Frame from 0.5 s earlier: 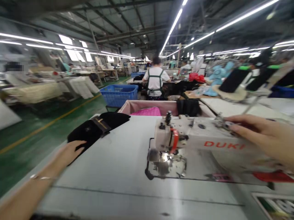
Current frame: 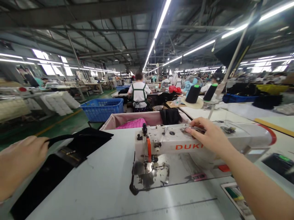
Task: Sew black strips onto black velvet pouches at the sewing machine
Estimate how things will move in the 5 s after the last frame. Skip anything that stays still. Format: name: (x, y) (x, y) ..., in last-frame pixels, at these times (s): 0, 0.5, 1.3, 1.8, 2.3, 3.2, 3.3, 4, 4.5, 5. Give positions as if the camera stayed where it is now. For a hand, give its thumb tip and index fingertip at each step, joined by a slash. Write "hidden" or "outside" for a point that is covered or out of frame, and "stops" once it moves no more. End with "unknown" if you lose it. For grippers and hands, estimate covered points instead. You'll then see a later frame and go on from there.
black velvet pouch with small label: hidden (108, 181) hidden hidden hidden outside outside (123, 183) (127, 185) (128, 186)
right hand: (188, 130)/(190, 125) outside/(129, 210) outside/(138, 193) outside outside outside outside (148, 183)/(141, 179) (152, 192)/(146, 187) (152, 195)/(147, 190)

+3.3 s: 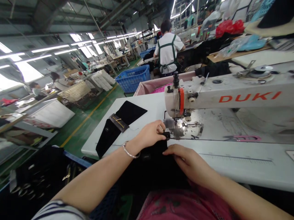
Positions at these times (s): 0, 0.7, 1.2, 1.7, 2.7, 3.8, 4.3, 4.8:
black velvet pouch with small label: (154, 165) (153, 132) (157, 135) (157, 136) (157, 135) (158, 133) (158, 135) (156, 134)
left hand: (165, 138)/(166, 131) (171, 119)/(172, 118) (174, 128)/(177, 125) (173, 130)/(178, 126) (177, 154)/(180, 141) (169, 133)/(176, 129) (174, 136)/(179, 137) (180, 157)/(182, 135)
right hand: (175, 156)/(164, 154) (177, 134)/(171, 131) (181, 140)/(176, 137) (181, 142)/(176, 138) (185, 129)/(187, 128) (184, 149)/(176, 143) (184, 148)/(181, 150) (184, 157)/(182, 154)

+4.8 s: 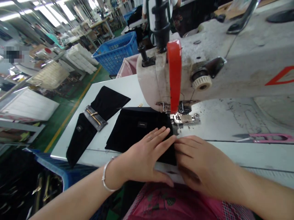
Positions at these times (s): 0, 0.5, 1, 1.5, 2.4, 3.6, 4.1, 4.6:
left hand: (172, 170)/(175, 137) (162, 160)/(172, 154) (165, 130)/(168, 130) (166, 108)/(165, 101) (74, 161)/(78, 164) (139, 208)/(139, 198) (166, 130)/(169, 112) (154, 130)/(154, 119)
right hand: (177, 168)/(175, 163) (179, 167)/(175, 165) (184, 172)/(185, 174) (186, 170)/(187, 176) (164, 142)/(159, 123) (161, 125)/(168, 139) (163, 126)/(168, 132) (163, 115)/(170, 119)

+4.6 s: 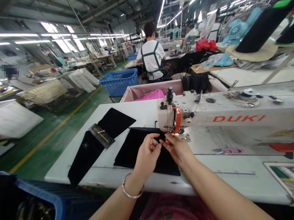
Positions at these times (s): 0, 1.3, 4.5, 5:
pink thread snips: (230, 151) (233, 151) (196, 151) (196, 151)
left hand: (160, 145)/(159, 137) (176, 149)/(177, 152) (165, 134)/(165, 135) (165, 133)/(166, 135)
right hand: (166, 134)/(170, 137) (242, 160)/(233, 149) unknown

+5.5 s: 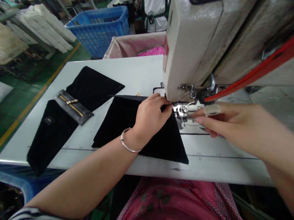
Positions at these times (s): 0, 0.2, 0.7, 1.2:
left hand: (169, 105)/(170, 106) (169, 105)/(169, 107) (169, 105)/(170, 107) (173, 113)/(176, 112)
right hand: (193, 116)/(200, 120) (175, 109)/(181, 113) (174, 107)/(178, 111) (182, 119)/(185, 120)

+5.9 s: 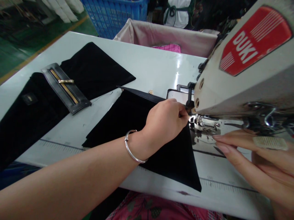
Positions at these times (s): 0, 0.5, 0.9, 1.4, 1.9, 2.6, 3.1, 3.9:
left hand: (184, 114)/(184, 119) (183, 114)/(184, 119) (184, 114)/(183, 118) (186, 116)/(185, 118) (189, 116)/(184, 117) (189, 116)/(184, 116) (193, 131)/(192, 132) (183, 130)/(184, 130)

